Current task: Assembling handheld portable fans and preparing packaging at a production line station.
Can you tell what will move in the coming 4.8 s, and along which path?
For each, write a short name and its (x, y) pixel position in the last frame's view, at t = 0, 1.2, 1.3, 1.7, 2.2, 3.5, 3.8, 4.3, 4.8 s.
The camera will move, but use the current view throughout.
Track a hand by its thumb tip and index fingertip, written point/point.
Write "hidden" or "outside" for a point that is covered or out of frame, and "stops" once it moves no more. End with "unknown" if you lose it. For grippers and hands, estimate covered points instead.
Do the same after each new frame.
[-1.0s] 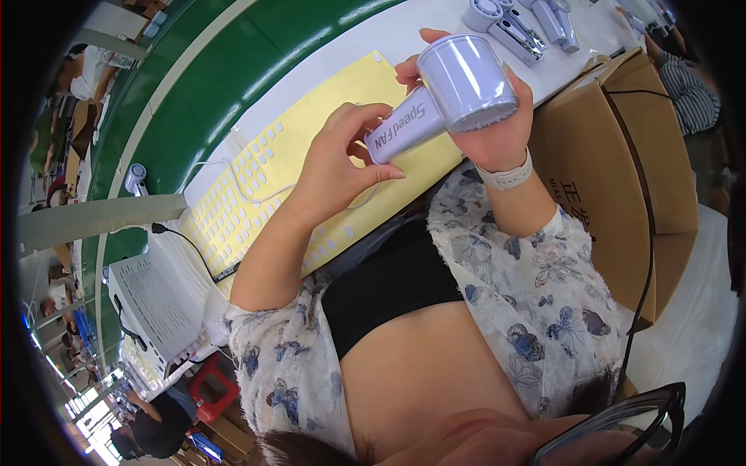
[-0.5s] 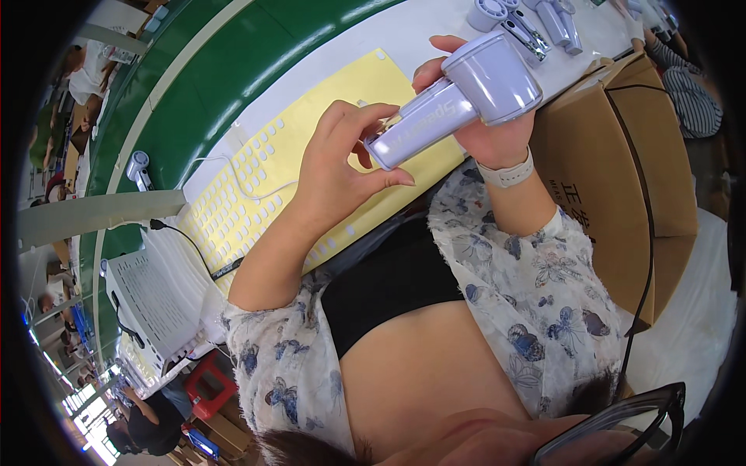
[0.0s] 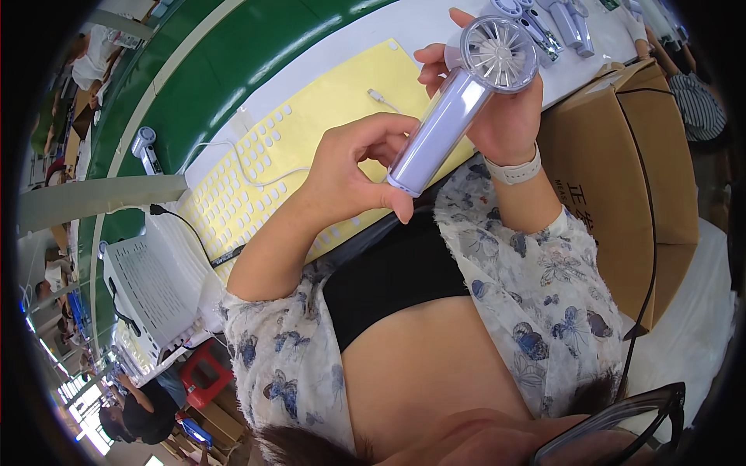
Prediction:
lavender handheld fan: (466, 93) (427, 126) (427, 126) (434, 138) (356, 91) (305, 75) (361, 69) (418, 101) (393, 114)
left hand: (418, 219)/(418, 129) (413, 148)/(441, 136) (413, 149)/(441, 139) (432, 178)/(448, 153) (366, 130)/(356, 84) (322, 113)/(309, 65) (370, 114)/(353, 66) (413, 123)/(425, 109) (386, 120)/(411, 108)
right hand: (528, 38)/(459, 10) (500, 96)/(424, 44) (493, 98)/(418, 46) (509, 86)/(411, 46) (389, 117)/(381, 94) (392, 116)/(383, 101) (399, 119)/(388, 106) (450, 93)/(398, 70) (417, 98)/(394, 70)

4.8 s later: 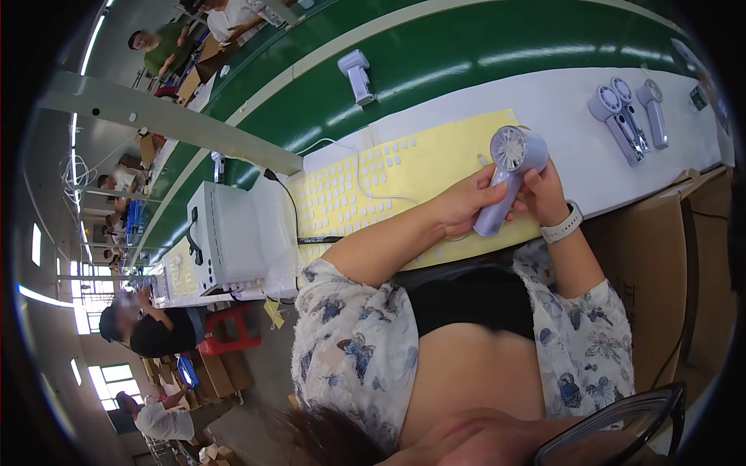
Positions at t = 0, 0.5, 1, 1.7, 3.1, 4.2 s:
lavender handheld fan: (509, 175) (533, 163) (531, 183) (556, 196) (515, 176) (487, 165)
lavender fan with open handle: (356, 76) (356, 76) (368, 69) (421, 145) (449, 149) (453, 169)
left hand: (505, 178)/(524, 174) (466, 111)/(459, 93) (370, 80)/(372, 78) (431, 166)/(445, 144) (465, 168)/(465, 157) (467, 163)/(469, 153)
right hand: (532, 167)/(517, 137) (565, 149)/(526, 143) (558, 153)/(501, 160) (591, 167)/(511, 145) (558, 140)/(480, 171) (532, 134)/(470, 154)

